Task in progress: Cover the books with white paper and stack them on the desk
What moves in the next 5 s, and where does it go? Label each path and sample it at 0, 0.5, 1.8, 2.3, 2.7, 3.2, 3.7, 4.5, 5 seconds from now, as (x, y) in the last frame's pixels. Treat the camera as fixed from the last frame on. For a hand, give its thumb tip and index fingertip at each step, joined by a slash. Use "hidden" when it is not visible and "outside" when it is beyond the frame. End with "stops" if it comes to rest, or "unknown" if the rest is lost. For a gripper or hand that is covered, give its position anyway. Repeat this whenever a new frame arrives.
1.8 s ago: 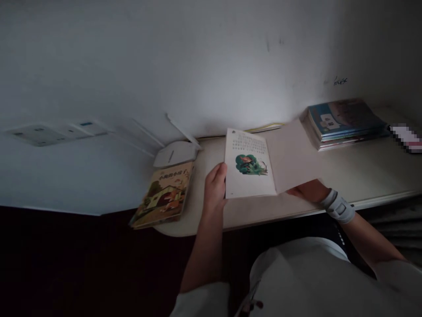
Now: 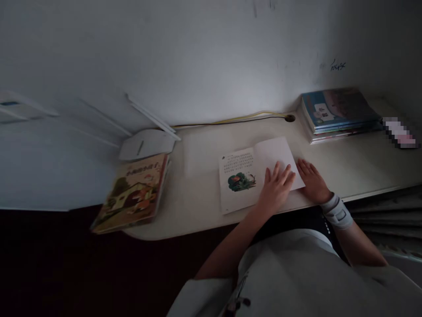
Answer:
pink picture book: (257, 175) (249, 176) (257, 182) (257, 182) (261, 182) (262, 179) (263, 179) (262, 179) (267, 180)
left hand: (284, 185)/(294, 176) (281, 184)/(287, 175) (290, 195)/(297, 185) (290, 195)/(297, 185) (296, 202)/(300, 189) (291, 160)/(283, 148) (279, 151)/(275, 140) (227, 180)/(215, 165) (229, 181)/(218, 168)
right hand: (297, 180)/(295, 165) (297, 175)/(295, 165) (296, 177)/(295, 166) (300, 176)/(295, 166) (293, 169)/(295, 152) (293, 162)/(296, 145) (294, 160)/(296, 143) (265, 194)/(263, 184) (270, 192)/(267, 181)

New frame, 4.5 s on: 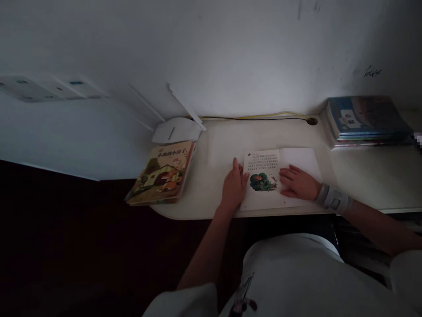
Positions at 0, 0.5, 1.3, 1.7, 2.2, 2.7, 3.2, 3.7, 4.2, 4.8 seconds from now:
pink picture book: (280, 178) (284, 179) (290, 176) (291, 175) (294, 179) (293, 177) stops
left hand: (247, 173)/(237, 158) (248, 175)/(239, 161) (243, 177)/(247, 169) (251, 179)/(254, 169) (253, 177)/(253, 169) (305, 179)/(296, 161) (302, 182)/(295, 162) (261, 161)/(255, 150) (259, 160)/(257, 153) (259, 157)/(262, 162)
right hand: (281, 193)/(279, 183) (286, 192)/(284, 181) (289, 195)/(289, 180) (282, 207)/(279, 184) (293, 210)/(286, 185) (297, 168)/(295, 155) (302, 167)/(302, 152) (278, 170)/(281, 151) (279, 167)/(284, 151) (280, 165)/(284, 149)

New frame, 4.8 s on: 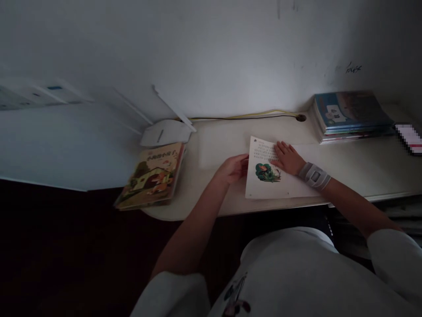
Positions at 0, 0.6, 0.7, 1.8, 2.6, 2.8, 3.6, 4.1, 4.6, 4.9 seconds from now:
pink picture book: (282, 171) (286, 169) (287, 171) (287, 170) (299, 168) stops
left hand: (248, 154)/(251, 159) (314, 185)/(310, 163) (313, 187)/(309, 165) (248, 171)/(245, 160) (261, 176)/(251, 164) (263, 178)/(252, 163) (265, 182)/(256, 166) (268, 182)/(256, 163) (269, 183)/(255, 164) unknown
right hand: (270, 162)/(274, 146) (317, 153)/(314, 139) (316, 155)/(312, 145) (252, 194)/(243, 172) (281, 188)/(272, 172) (275, 179)/(272, 170) (278, 171)/(278, 158) (272, 175)/(272, 160) (272, 152)/(275, 146) (273, 154)/(278, 149)

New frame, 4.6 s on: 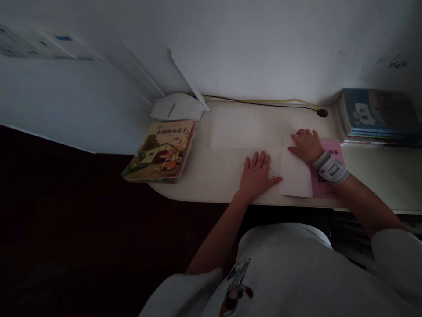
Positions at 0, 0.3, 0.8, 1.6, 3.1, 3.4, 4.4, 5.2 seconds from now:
right hand: (289, 146)/(292, 140) (289, 148)/(294, 144) (282, 147)/(284, 137) (290, 197)/(285, 175) (284, 163)/(290, 143) (285, 164)/(288, 143) (299, 154)/(293, 144) (295, 155)/(292, 144)

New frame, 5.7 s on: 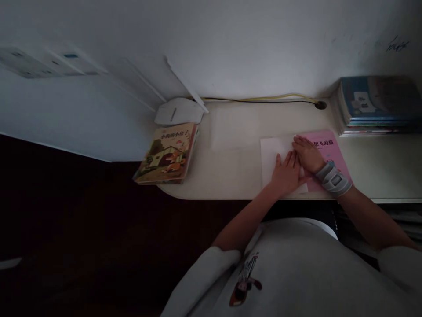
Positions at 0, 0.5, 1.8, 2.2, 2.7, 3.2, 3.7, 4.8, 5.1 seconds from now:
pink picture book: (303, 163) (304, 165) (317, 169) (302, 162) (299, 156) (298, 157) (299, 161) stops
clear plastic book cover: hidden hidden (317, 168) (303, 159) (298, 153) (298, 155) (299, 159) (303, 159) (303, 160)
left hand: (307, 173)/(298, 158) (253, 153)/(246, 137) (300, 144)/(294, 143) (295, 168)/(295, 151) (297, 166)/(301, 150) (273, 136)/(269, 138) (270, 139)/(272, 139) (274, 144)/(275, 138) (273, 138)/(272, 145)
right hand: (298, 151)/(290, 145) (300, 150)/(295, 141) (345, 169)/(350, 160) (321, 145)/(327, 141) (293, 168)/(296, 148) (325, 141)/(327, 145) (324, 139)/(323, 139) (328, 137)/(326, 137) (328, 133)/(329, 143)

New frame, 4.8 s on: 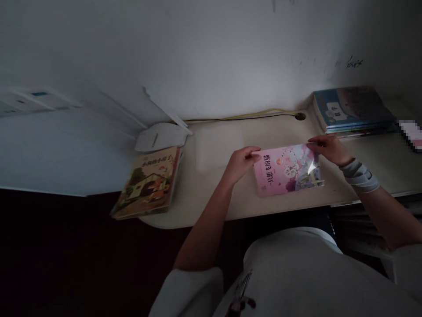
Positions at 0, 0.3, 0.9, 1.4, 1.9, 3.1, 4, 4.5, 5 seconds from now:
pink picture book: (288, 169) (288, 170) (290, 172) (288, 171) (286, 173) (290, 166) (349, 115) (344, 105) hidden
clear plastic book cover: (289, 169) (290, 170) (288, 170) (286, 169) (286, 172) (290, 166) (349, 115) (344, 105) hidden
left hand: (259, 158)/(260, 152) (258, 153)/(258, 159) (305, 178)/(294, 156) (292, 172)/(289, 155) (268, 160)/(265, 156) (274, 140)/(266, 154) (318, 106)/(318, 96) (335, 106)/(326, 100) (316, 119)/(311, 103)
right hand: (309, 146)/(308, 145) (308, 142)/(311, 150) (301, 148)/(308, 147) (284, 175)/(285, 155) (295, 164)/(299, 149) (316, 153)/(321, 140) (372, 104)/(369, 99) (353, 97)/(358, 98) unknown

